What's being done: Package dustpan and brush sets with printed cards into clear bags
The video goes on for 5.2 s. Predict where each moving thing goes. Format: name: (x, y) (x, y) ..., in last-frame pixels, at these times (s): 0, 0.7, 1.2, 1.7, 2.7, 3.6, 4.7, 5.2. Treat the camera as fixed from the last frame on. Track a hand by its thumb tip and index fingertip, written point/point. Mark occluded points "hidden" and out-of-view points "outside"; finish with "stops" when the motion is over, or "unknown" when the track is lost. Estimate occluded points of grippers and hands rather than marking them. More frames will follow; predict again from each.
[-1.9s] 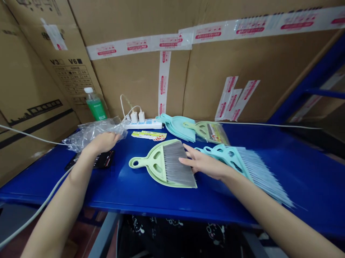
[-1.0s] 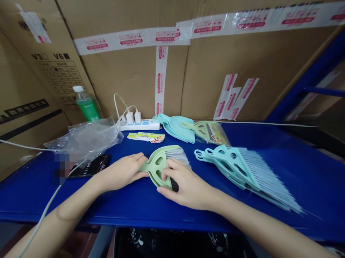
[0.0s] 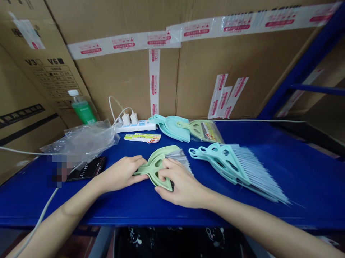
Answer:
green brush with grey bristles: (163, 165) (164, 166) (164, 166) (173, 152) (234, 157) (225, 154) stops
green dustpan: (164, 168) (165, 170) (165, 170) (162, 174) (159, 168) (159, 168) (162, 136) (170, 125)
left hand: (151, 175)/(146, 171) (150, 177)/(148, 172) (150, 175)/(148, 171) (143, 170)/(140, 168) (140, 167)/(138, 161) (140, 168)/(139, 162) (142, 138)/(143, 133) (155, 122)/(155, 120)
right hand: (157, 189)/(170, 186) (158, 191)/(174, 187) (158, 190)/(174, 187) (167, 170)/(173, 175) (223, 166)/(230, 166) (213, 161)/(222, 165) (199, 138)/(201, 138) (204, 137)/(202, 139)

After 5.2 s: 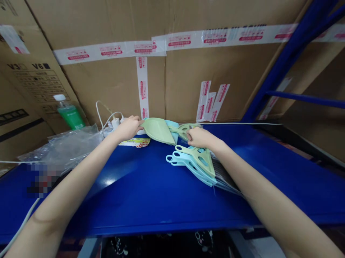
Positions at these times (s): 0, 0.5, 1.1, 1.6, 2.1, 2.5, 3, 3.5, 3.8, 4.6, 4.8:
green dustpan: (158, 130) (155, 128) (170, 130) (167, 131) (164, 132) stops
green brush with grey bristles: (188, 132) (187, 127) (188, 126) (164, 135) (131, 170) (132, 172) (132, 171) (134, 177) (133, 177) (129, 181) (128, 180)
green dustpan: (191, 133) (191, 130) (192, 128) (166, 139) (134, 173) (137, 175) (137, 175) (138, 180) (138, 180) (134, 185) (133, 184)
yellow printed card: hidden hidden hidden (169, 130) (139, 169) (142, 172) (143, 171) (143, 177) (142, 177) (134, 139) (132, 140)
clear plastic bag: (193, 130) (193, 127) (193, 125) (168, 136) (138, 174) (143, 175) (142, 175) (145, 178) (145, 178) (145, 183) (144, 182)
left hand: (143, 127)/(144, 125) (137, 121)/(143, 120) (152, 123)/(162, 122) (149, 144)/(153, 130) (118, 176)/(126, 165) (115, 177)/(125, 168) (115, 177)/(126, 168) (116, 178)/(126, 169) (115, 177)/(125, 167) (111, 182)/(124, 168) (111, 182)/(127, 176)
right hand: (190, 142)/(189, 143) (193, 135)/(190, 138) (193, 133)/(193, 137) (170, 152)/(170, 155) (154, 189)/(158, 191) (172, 172)/(176, 179) (156, 169)/(159, 171) (153, 163)/(146, 161) (152, 167)/(148, 147) (144, 137)/(130, 127) (138, 135)/(130, 135)

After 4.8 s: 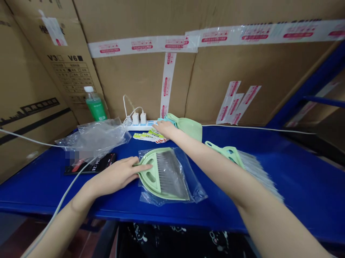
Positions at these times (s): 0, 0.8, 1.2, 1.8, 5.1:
green brush with grey bristles: (157, 172) (165, 161) (184, 145) (191, 157) (244, 158)
green dustpan: (163, 176) (174, 165) (192, 149) (201, 163) (218, 131)
clear plastic bag: (170, 176) (172, 169) (114, 131) (101, 134) (101, 134)
left hand: (140, 172)/(153, 168) (141, 168)/(156, 166) (88, 146)/(104, 134) (125, 149)/(130, 137) unknown
right hand: (160, 129)/(152, 129) (186, 160)/(181, 149) (215, 147)/(206, 134) (227, 160)/(214, 141) (239, 157)/(244, 163)

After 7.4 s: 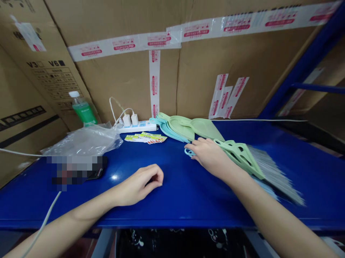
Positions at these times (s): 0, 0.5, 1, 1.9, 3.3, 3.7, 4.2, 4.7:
green dustpan: (207, 128) (207, 129) (204, 127) (189, 131) (191, 129) stops
stack of light blue brushes: (232, 170) (227, 168) (227, 168) (227, 168) (234, 164) stops
left hand: (159, 181)/(159, 189) (155, 193)/(160, 202) (166, 202)/(161, 199) (165, 212)/(162, 208) (169, 210)/(161, 216) (170, 217)/(150, 217) (165, 192)/(161, 203) (162, 211)/(159, 205)
right hand: (193, 154)/(187, 152) (199, 132)/(201, 131) (198, 131)/(193, 129) (172, 126)/(177, 126) (192, 153)/(187, 154) (195, 152)/(188, 153) (183, 157)/(179, 154) (177, 161)/(173, 159)

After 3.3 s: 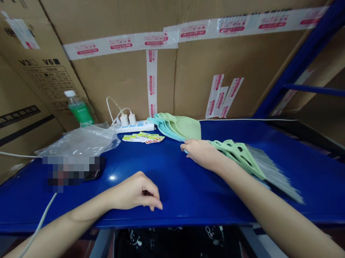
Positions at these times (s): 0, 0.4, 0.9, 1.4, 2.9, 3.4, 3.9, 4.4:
left hand: (166, 209)/(159, 216) (168, 216)/(148, 217) (162, 191)/(158, 203) (160, 211)/(157, 205) (155, 205)/(162, 220) (144, 211)/(150, 226) (157, 236)/(140, 223) (163, 211)/(146, 221)
right hand: (189, 153)/(184, 154) (192, 152)/(186, 153) (180, 156)/(177, 154) (175, 161)/(171, 159) stops

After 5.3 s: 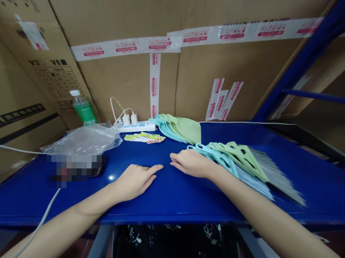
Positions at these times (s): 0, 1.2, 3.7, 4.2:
left hand: (154, 175)/(162, 168) (153, 176)/(160, 170) (174, 155)/(178, 154) (174, 155)/(178, 154)

